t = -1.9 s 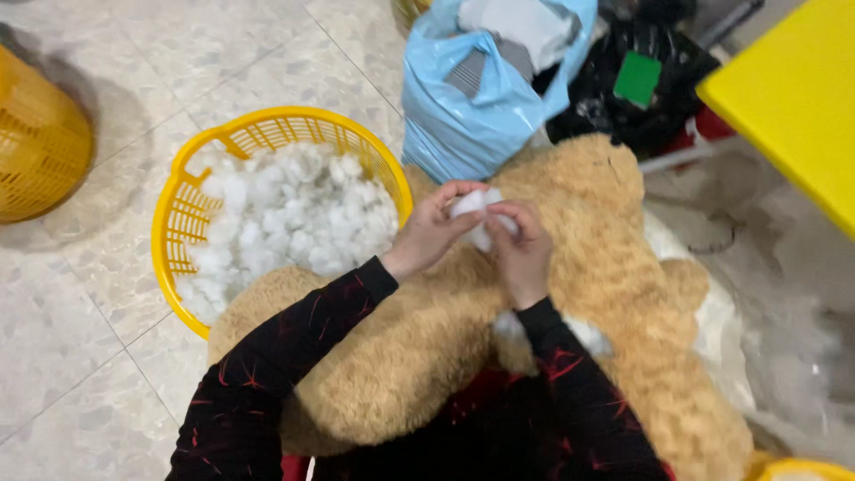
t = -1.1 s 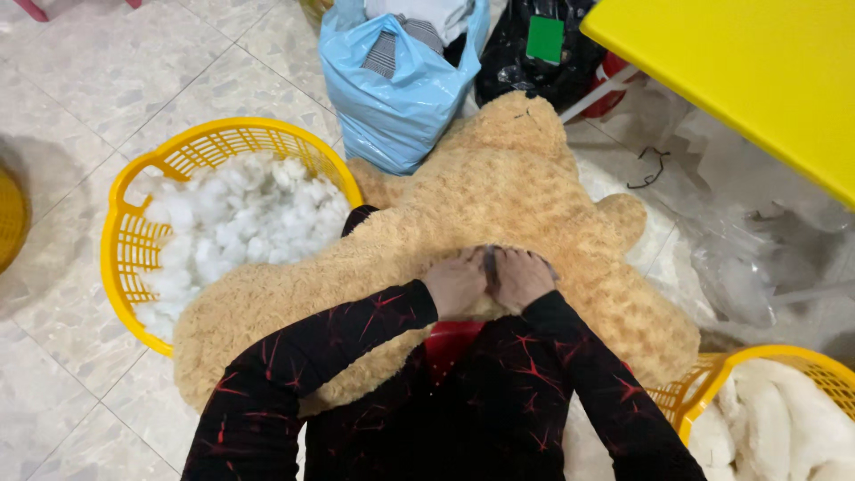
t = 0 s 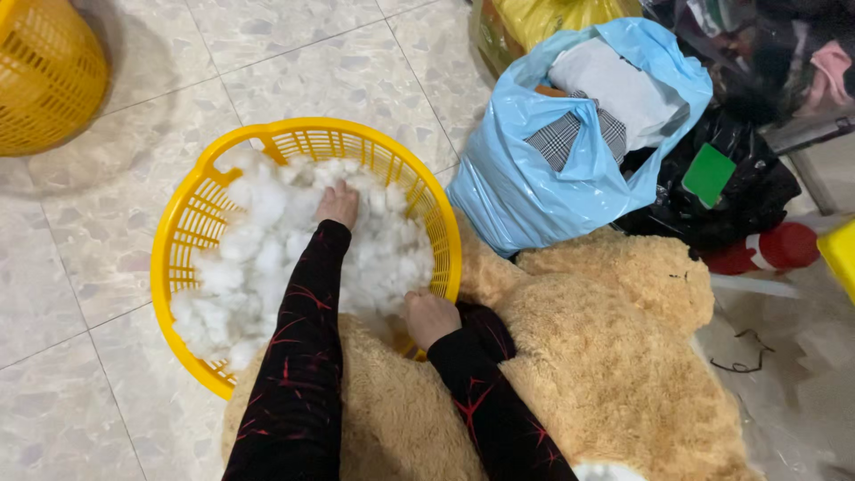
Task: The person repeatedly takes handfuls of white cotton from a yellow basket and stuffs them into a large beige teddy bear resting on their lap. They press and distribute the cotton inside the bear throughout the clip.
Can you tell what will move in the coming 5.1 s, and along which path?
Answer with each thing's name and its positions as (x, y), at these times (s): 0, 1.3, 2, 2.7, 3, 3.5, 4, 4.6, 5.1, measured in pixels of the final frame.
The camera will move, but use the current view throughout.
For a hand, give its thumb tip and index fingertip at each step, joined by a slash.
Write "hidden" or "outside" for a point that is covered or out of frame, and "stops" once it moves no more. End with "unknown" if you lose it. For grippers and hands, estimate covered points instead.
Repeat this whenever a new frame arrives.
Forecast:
large beige teddy bear: (554, 401) (566, 394) (545, 377) (545, 399) (549, 398) stops
handful of white cotton: hidden outside (601, 474) hidden hidden hidden hidden hidden hidden
handful of white cotton: hidden hidden hidden hidden hidden (292, 223) (392, 311) (557, 444) outside
left hand: (355, 207)/(354, 194) outside/(661, 479) (549, 473)/(554, 451) (498, 390)/(519, 371) (301, 195)/(299, 167) (279, 227)/(284, 215) (360, 319)/(368, 298) (549, 472)/(549, 422) outside
right hand: (410, 308)/(416, 307) outside outside outside (501, 418)/(497, 384) (397, 322)/(397, 310) (404, 356)/(448, 267) (566, 445)/(555, 419) outside

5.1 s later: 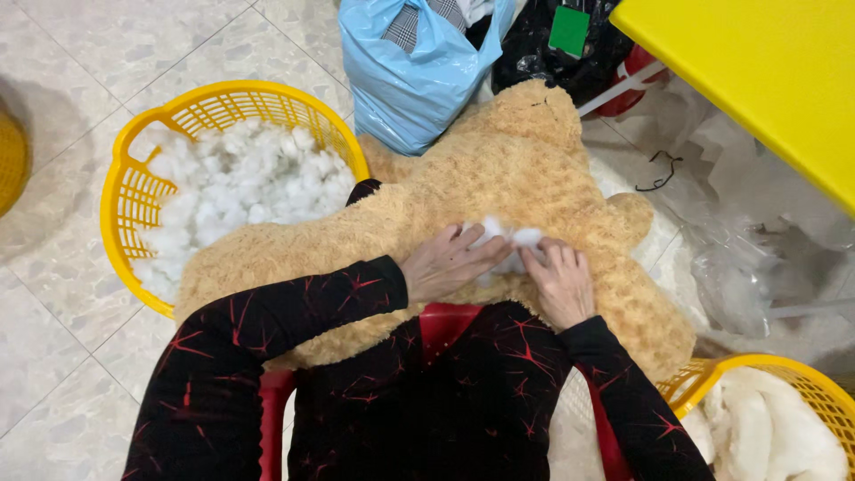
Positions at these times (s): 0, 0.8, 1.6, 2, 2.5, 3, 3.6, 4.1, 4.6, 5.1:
large beige teddy bear: (474, 234) (470, 233) (467, 228) (469, 229) (469, 229) (469, 229) (469, 229) (469, 229) (499, 222) (489, 224)
handful of white cotton: hidden hidden hidden hidden hidden (236, 164) (280, 177) (527, 210) (522, 232) (514, 241)
left hand: (479, 264)/(507, 240) (454, 290)/(464, 261) (368, 177)/(375, 171) (212, 150)/(209, 140) (281, 245)/(270, 228) (223, 184)/(228, 169) (243, 170)/(242, 165) (501, 209)/(518, 197) (485, 294)/(506, 246) (508, 273)/(488, 236)
right hand: (534, 270)/(522, 241) (507, 302)/(513, 271) (508, 262)/(513, 257) (248, 178)/(255, 169) (251, 220)/(259, 229) (255, 178)/(263, 136) (312, 168)/(309, 174) (550, 224)/(543, 211) (509, 300)/(514, 260) (517, 254)/(538, 237)

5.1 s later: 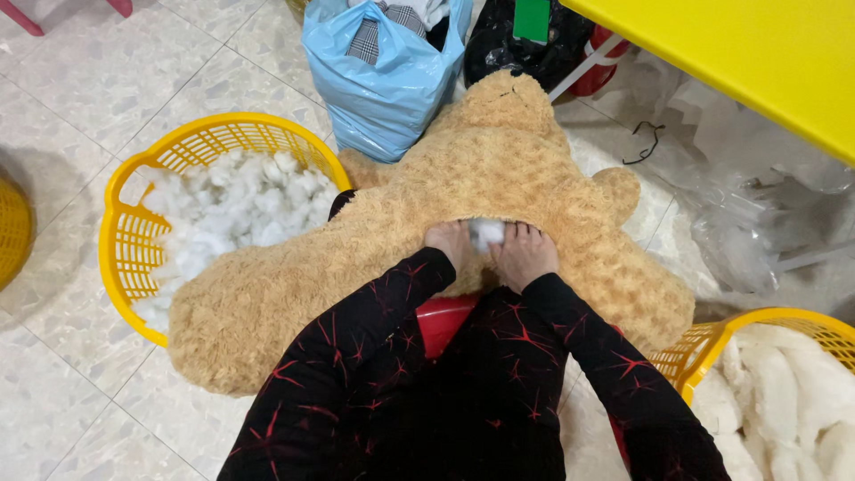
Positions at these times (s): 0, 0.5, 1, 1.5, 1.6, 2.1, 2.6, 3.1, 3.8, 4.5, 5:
yellow basket of white cotton: (227, 232) (227, 232) (227, 232) (227, 232) (227, 232) (217, 208) (230, 212) (221, 203) (217, 196) (161, 193) (54, 350)
large beige teddy bear: (468, 220) (464, 227) (461, 223) (371, 204) stops
blue plastic stool: hidden hidden hidden (192, 428) (192, 428) (192, 428) (192, 428) (180, 405) (175, 402) (186, 426) (186, 426)
left hand: (484, 266)/(462, 232) (463, 304)/(471, 263) (462, 277)/(459, 249) (291, 142)/(289, 133) (293, 175)/(286, 167) (240, 213)/(243, 210) (218, 229)/(211, 220) (197, 362)/(154, 357) (168, 338)/(134, 347) (117, 334)/(68, 346) outside
right hand: (490, 246)/(510, 226) (488, 306)/(486, 265) (491, 273)/(489, 248) (312, 169)/(302, 123) (287, 153)/(281, 111) (304, 177)/(307, 146) (290, 201)/(281, 155) (268, 196)/(250, 157) (185, 215)/(178, 195) (259, 134)/(242, 102) (143, 217)/(119, 193)

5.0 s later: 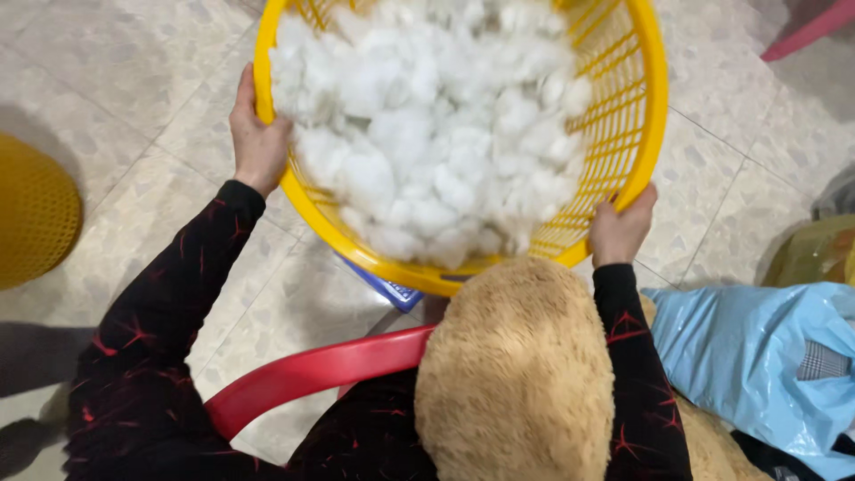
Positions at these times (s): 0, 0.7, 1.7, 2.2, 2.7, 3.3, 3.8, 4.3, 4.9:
yellow basket of white cotton: (458, 114) (477, 164) (494, 129) (666, 242) (592, 213) (611, 188) (581, 200) (673, 266) (654, 229)
blue plastic stool: (387, 283) hidden (372, 227) (472, 253) stops
left hand: (288, 112)/(254, 63) (322, 192)/(275, 137) (423, 228)/(438, 231) (428, 207)/(413, 182) (442, 161)/(447, 121) (588, 192)/(617, 158) (423, 113)/(434, 43) (518, 181)/(533, 111) (507, 141)/(516, 79)
right hand: (608, 203)/(638, 181) (368, 312)/(368, 230) (422, 320)/(386, 247) (532, 360)/(532, 286) (484, 366)/(469, 300) (708, 339)/(807, 355) (698, 337)/(707, 320) (775, 399)/(810, 402) (741, 366)/(839, 370)

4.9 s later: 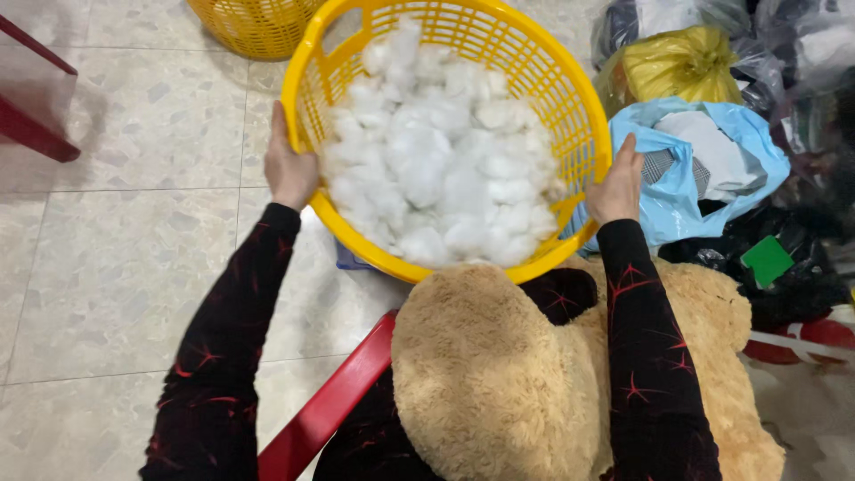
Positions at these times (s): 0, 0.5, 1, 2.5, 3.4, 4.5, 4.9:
yellow basket of white cotton: (446, 134) (429, 130) (427, 134) (501, 115) stops
large beige teddy bear: (601, 381) (601, 381) (601, 381) (601, 381) (601, 381) (601, 381) (620, 379)
handful of white cotton: hidden hidden hidden hidden (621, 177) (820, 341) (653, 408)
left hand: (306, 151)/(271, 102) (259, 124)/(229, 109) (346, 190)/(360, 193) (688, 335)/(717, 315) (614, 203)/(628, 141) (596, 171)/(615, 121) (707, 382)/(724, 376)
right hand: (587, 180)/(635, 133) (586, 158)/(615, 114) (592, 164)/(606, 128) outside/(532, 431) (633, 176)/(636, 176) (846, 356)/outside (607, 412)/(632, 391)

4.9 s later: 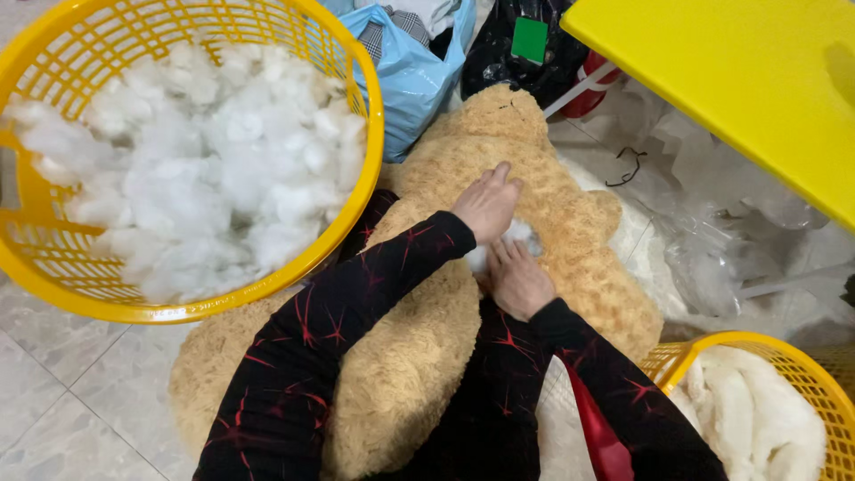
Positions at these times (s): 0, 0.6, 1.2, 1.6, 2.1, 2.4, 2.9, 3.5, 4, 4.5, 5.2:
large beige teddy bear: (468, 247) (468, 238) (451, 236) (451, 236) (451, 236) (475, 236) (471, 231) (422, 240) (422, 240) (468, 235) (457, 228)
handful of white cotton: hidden hidden hidden (249, 119) (384, 103) (519, 235) (517, 236) hidden hidden hidden hidden
handful of white cotton: hidden hidden hidden hidden hidden hidden hidden hidden (326, 91) (517, 227) hidden
left hand: (505, 201)/(514, 186) (480, 247)/(502, 201) (304, 141)/(307, 129) (203, 98)/(199, 77) (369, 110)/(369, 83) (502, 277)/(539, 250) (506, 258)/(505, 225) (276, 165)/(237, 107) (303, 106)/(300, 81) (505, 265)/(512, 252) (409, 147)/(430, 134)
right hand: (483, 275)/(488, 245) (500, 256)/(507, 218) (325, 155)/(320, 96) (287, 151)/(276, 131) (483, 138)/(472, 66) (564, 198)/(577, 165) (561, 198)/(564, 172) (297, 146)/(278, 99) (331, 106)/(326, 82) (499, 284)/(501, 271) (516, 220)/(507, 217)

